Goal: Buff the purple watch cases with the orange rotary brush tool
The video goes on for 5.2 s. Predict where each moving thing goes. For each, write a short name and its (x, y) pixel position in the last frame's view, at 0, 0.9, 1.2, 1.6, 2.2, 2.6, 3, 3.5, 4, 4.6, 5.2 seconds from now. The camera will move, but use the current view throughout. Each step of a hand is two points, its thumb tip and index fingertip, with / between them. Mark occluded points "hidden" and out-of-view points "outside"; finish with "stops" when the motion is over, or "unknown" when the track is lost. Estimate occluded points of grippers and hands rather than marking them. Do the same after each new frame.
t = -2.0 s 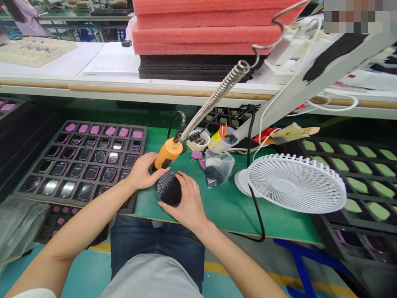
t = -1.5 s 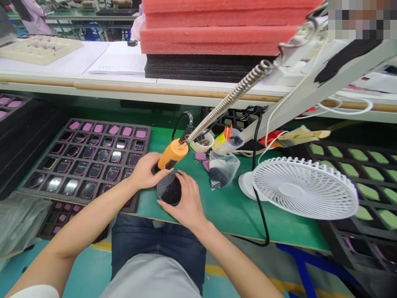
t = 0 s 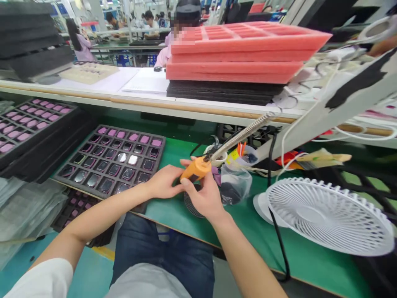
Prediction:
orange rotary tool: (195, 171) (263, 221) (242, 202) (234, 201) (233, 204) (234, 204) (226, 202) (234, 205) (242, 204) stops
purple watch case: (156, 142) (155, 141) (175, 202) (180, 215) (182, 217) (181, 215) (181, 217) (183, 219) (152, 147) (157, 142) (158, 143)
left hand: (190, 187)/(189, 181) (162, 140)/(156, 139) (180, 204)/(178, 202) (183, 220)/(184, 212) (183, 218)/(185, 213) (183, 222)/(187, 217) (185, 223)/(188, 219) (187, 225)/(186, 208) (151, 150)/(157, 142) (153, 139)/(154, 135) (151, 141)/(149, 132)
right hand: (181, 181)/(188, 162) (237, 220)/(247, 210) (233, 208)/(232, 194) (232, 213)/(223, 194) (236, 215)/(221, 194) (238, 218)/(220, 195) (230, 217)/(211, 193) (238, 219)/(217, 195) (250, 223)/(226, 193) (246, 224)/(226, 194) (241, 221)/(225, 193)

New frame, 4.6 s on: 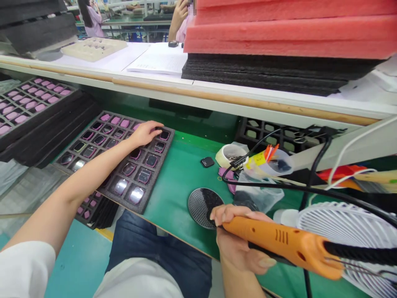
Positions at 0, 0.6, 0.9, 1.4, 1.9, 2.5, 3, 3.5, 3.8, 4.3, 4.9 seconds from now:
orange rotary tool: (273, 238) (270, 235) (268, 234) (260, 224) (237, 220) (228, 220) (214, 220) (259, 227) (256, 225) (255, 224) (267, 235)
purple watch case: (151, 130) (152, 129) (161, 156) (181, 211) (182, 217) (181, 217) (182, 218) (180, 216) (182, 216) (185, 223) (184, 219)
left hand: (160, 131)/(161, 126) (157, 133)/(156, 122) (165, 163)/(163, 146) (184, 223)/(187, 216) (183, 225)/(189, 224) (182, 226)/(189, 225) (181, 226)/(189, 226) (184, 230)/(189, 222) (185, 230)/(188, 222) (185, 231)/(187, 224) (187, 235)/(191, 226)
right hand: (279, 269)/(249, 215) (271, 262)/(247, 213) (269, 259)/(245, 212) (257, 243)/(245, 206) (248, 245)/(221, 204) (233, 241)/(214, 204) (216, 238)/(200, 205) (270, 252)/(234, 209) (263, 243)/(236, 209) (265, 243)/(235, 209) (281, 259)/(240, 214)

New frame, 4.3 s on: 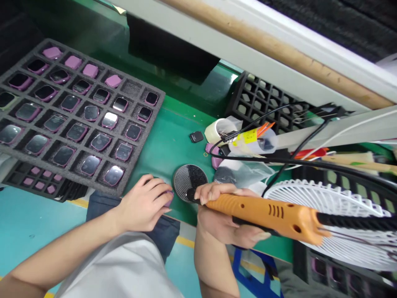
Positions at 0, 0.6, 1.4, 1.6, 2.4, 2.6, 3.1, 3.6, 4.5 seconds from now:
orange rotary tool: (262, 214) (288, 235) (251, 224) (248, 225) (277, 234) (270, 223) (265, 223) (261, 225) (255, 232)
right hand: (273, 236)/(237, 194) (303, 263)/(251, 205) (265, 250)/(222, 201) (261, 254)/(222, 202) (295, 260)/(237, 202) (288, 254)/(242, 201) (278, 251)/(235, 201) (272, 251)/(232, 202) (281, 257)/(226, 204)

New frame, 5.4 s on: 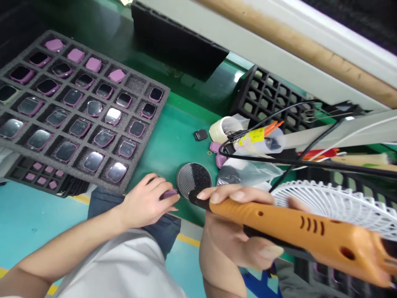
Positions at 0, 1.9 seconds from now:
orange rotary tool: (292, 228) (268, 228)
right hand: (276, 251)/(250, 198) (307, 282)/(265, 199)

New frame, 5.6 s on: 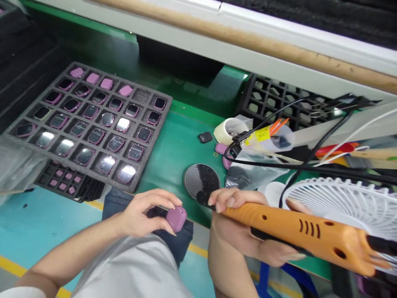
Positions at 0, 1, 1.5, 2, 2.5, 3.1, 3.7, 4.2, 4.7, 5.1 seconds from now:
orange rotary tool: (293, 229) (315, 265) (291, 251) (310, 244) (337, 235) (274, 207) (266, 206) (290, 224) (287, 235) (289, 238)
purple watch case: (176, 219) (183, 221) (137, 92) (142, 94) stops
purple watch case: (125, 90) (125, 90) (125, 90) (125, 90) (132, 86) (173, 190) (176, 192) (178, 197) stops
left hand: (176, 234)/(173, 208) (186, 240)/(183, 209) (134, 99)/(144, 90) (139, 97)/(147, 92) (137, 87)/(129, 80) (172, 199)/(182, 195) (179, 202)/(184, 198) (181, 207)/(186, 202) (186, 203)/(185, 195) (185, 200)/(184, 199)
right hand: (315, 267)/(285, 204) outside/(307, 233) (299, 281)/(294, 230) unknown

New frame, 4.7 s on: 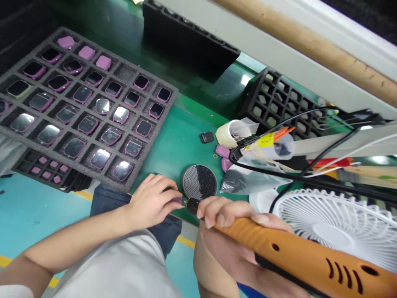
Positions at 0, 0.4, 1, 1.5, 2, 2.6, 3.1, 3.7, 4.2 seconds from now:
orange rotary tool: (310, 265) (313, 269) (310, 267) (305, 266) (292, 244) (268, 237) (251, 233) (289, 237) (287, 235)
left hand: (183, 204)/(182, 196) (182, 201)/(181, 200) (181, 201)/(180, 200) (181, 201)/(179, 199) (178, 207)/(181, 199) (179, 207)/(181, 200) (179, 204)/(180, 200) (173, 207)/(182, 200) (175, 209)/(181, 202)
right hand: outside/(260, 220) outside/(260, 223) outside/(260, 224) (327, 293)/(255, 221) (327, 290)/(251, 210) (296, 277)/(233, 205) (249, 255)/(220, 202) (318, 278)/(251, 208) (308, 266)/(248, 205)

